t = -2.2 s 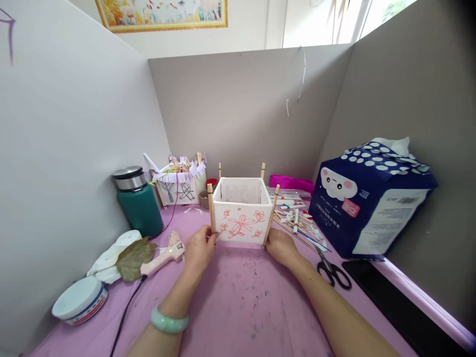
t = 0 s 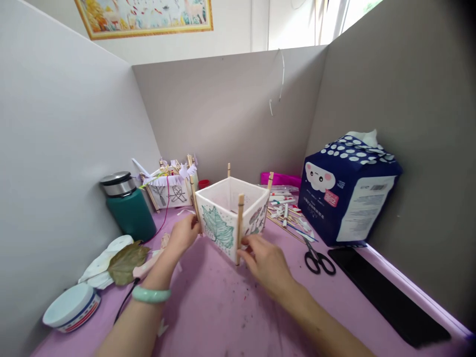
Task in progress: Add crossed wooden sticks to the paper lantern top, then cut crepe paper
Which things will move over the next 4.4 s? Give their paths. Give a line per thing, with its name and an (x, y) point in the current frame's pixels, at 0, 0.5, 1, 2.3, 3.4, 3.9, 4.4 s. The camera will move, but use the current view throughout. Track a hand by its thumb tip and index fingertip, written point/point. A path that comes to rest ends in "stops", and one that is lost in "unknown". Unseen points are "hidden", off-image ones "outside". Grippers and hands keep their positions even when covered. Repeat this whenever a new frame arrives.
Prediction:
white paper lantern with wooden posts: (232, 216) (232, 216) (230, 211) (227, 210) (223, 210) (227, 209) (227, 207)
left hand: (198, 224)/(199, 221) (230, 259)/(228, 262) (206, 243)/(206, 242) (203, 241)/(200, 235) (197, 204)/(196, 199) (200, 239)/(203, 239) (202, 243)/(200, 237)
right hand: (242, 250)/(242, 249) (265, 220)/(260, 218) (257, 233)/(256, 235) (250, 236)/(252, 233) (250, 198)/(250, 194) (250, 235)/(252, 236) (249, 236)/(253, 236)

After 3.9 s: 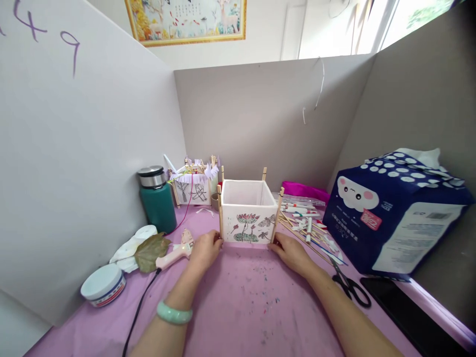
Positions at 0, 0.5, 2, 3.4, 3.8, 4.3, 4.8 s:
left hand: (220, 239)/(222, 239) (220, 243)/(218, 237) (219, 245)/(219, 244) (222, 234)/(222, 233) (221, 235)/(220, 235) (221, 232)/(222, 230) (221, 231)/(222, 230)
right hand: (270, 243)/(271, 245) (268, 244)/(272, 245) (269, 244)/(271, 245) (270, 238)/(272, 247) (269, 238)/(272, 247) (273, 233)/(271, 237) (272, 233)/(270, 238)

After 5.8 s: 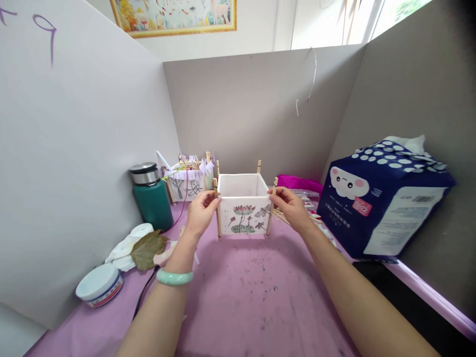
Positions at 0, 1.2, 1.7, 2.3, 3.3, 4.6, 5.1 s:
thin wooden stick: hidden hidden (292, 222) (296, 226) (248, 191) (237, 184) (239, 185)
left hand: (220, 198)/(219, 194) (219, 231)/(219, 228) (220, 234)/(220, 231) (217, 238)/(220, 234) (227, 224)/(230, 229) (216, 203)/(218, 210) (222, 198)/(220, 209)
right hand: (271, 195)/(269, 193) (299, 227)/(295, 227) (297, 226)/(295, 227) (294, 224)/(293, 225) (289, 173)/(290, 171) (271, 171)/(268, 173) (266, 174)/(263, 176)

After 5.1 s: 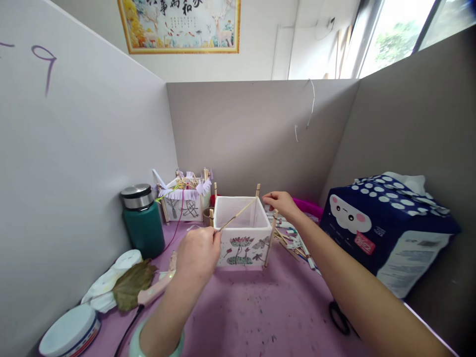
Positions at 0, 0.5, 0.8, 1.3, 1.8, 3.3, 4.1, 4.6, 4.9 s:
thin wooden stick: (237, 215) (237, 214) (235, 215) (235, 215) (235, 215) (215, 228) (215, 228) (202, 241) (220, 338)
left hand: (218, 231)/(216, 241) (216, 230)/(213, 241) (215, 229)/(213, 240) (215, 230)/(214, 239) (214, 231)/(211, 239) (211, 233)/(209, 237) (210, 233)/(209, 238) (202, 244)/(198, 235) (210, 268)/(208, 261)
right hand: (265, 199)/(262, 202) (259, 196)/(257, 195) (257, 197)/(255, 197) (257, 199)/(256, 198) (262, 183)/(264, 181) (220, 226)/(221, 229) (220, 226)/(221, 227) (209, 243)/(213, 248) (211, 270)/(213, 273)

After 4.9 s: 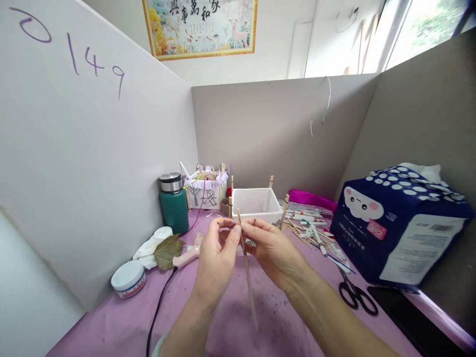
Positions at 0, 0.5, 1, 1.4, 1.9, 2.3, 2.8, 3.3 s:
white paper lantern with wooden posts: (257, 210) (257, 210) (257, 210) (257, 222) stops
thin wooden stick: (248, 270) (253, 251) (253, 253) (238, 238) (237, 233) (236, 233) (225, 229) (234, 198)
left hand: (238, 227)/(235, 224) (252, 246)/(249, 249) (251, 253)/(254, 269) (233, 239)/(237, 247) (234, 235)/(238, 242) (233, 236)/(236, 245) (228, 231)/(233, 238) (234, 199)/(238, 208)
right hand: (241, 223)/(241, 230) (254, 248)/(253, 255) (269, 254)/(264, 256) (279, 248)/(277, 241) (279, 246)/(278, 247) (282, 242)/(277, 240) (294, 229)/(286, 224) (282, 206)/(280, 204)

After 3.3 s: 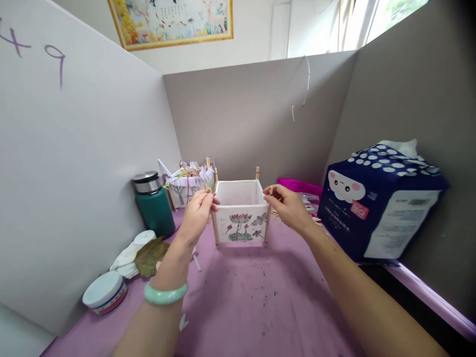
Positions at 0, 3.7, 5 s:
white paper lantern with wooden posts: (241, 212) (225, 225) (218, 217)
thin wooden stick: (213, 192) hidden (189, 231)
green-handled cutters: hidden (249, 163) (255, 266)
right hand: (265, 196)/(263, 195) (253, 164)/(253, 161) (235, 191)/(237, 192)

